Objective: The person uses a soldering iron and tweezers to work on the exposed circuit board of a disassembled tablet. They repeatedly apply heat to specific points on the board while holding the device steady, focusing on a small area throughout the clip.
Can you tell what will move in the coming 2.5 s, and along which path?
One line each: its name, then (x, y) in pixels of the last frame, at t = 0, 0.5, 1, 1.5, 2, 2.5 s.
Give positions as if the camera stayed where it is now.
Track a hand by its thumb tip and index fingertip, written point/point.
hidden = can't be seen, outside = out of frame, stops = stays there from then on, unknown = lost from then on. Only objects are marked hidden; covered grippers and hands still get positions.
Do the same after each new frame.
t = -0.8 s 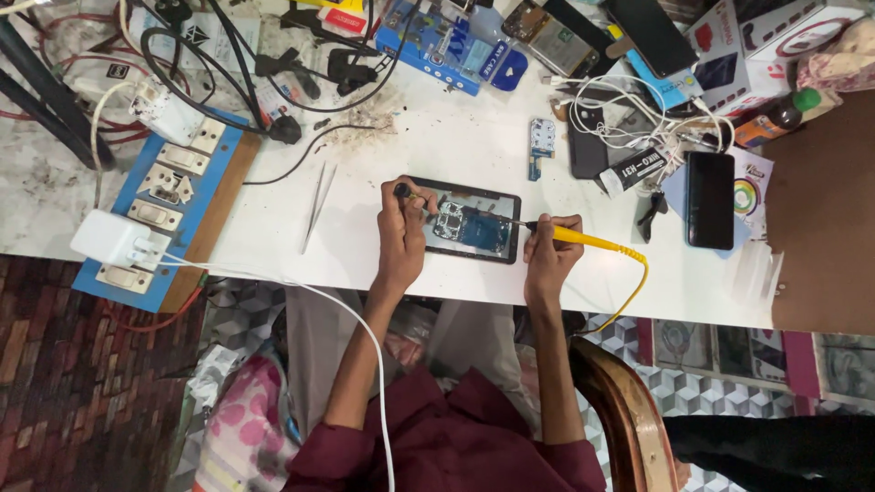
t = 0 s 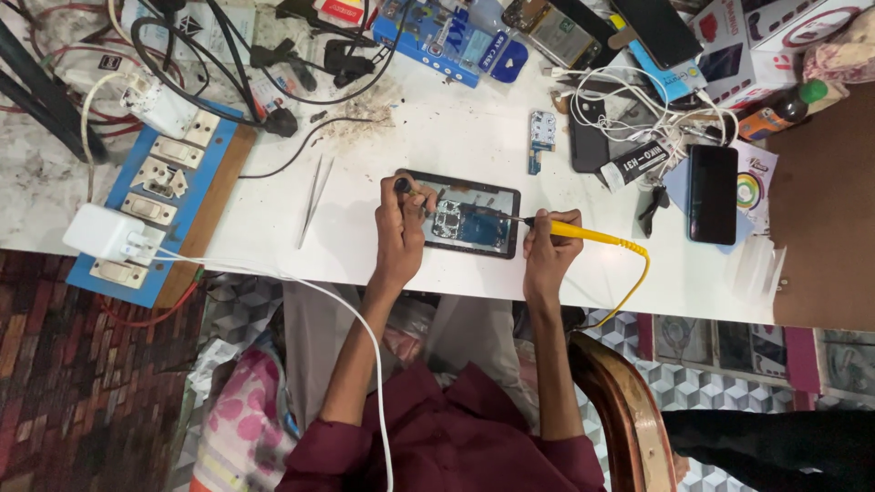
right hand: (542, 211)/(546, 223) (544, 211)/(548, 222) (543, 210)/(548, 221) (565, 213)/(558, 218) (552, 216)/(553, 223) (582, 222)/(567, 215)

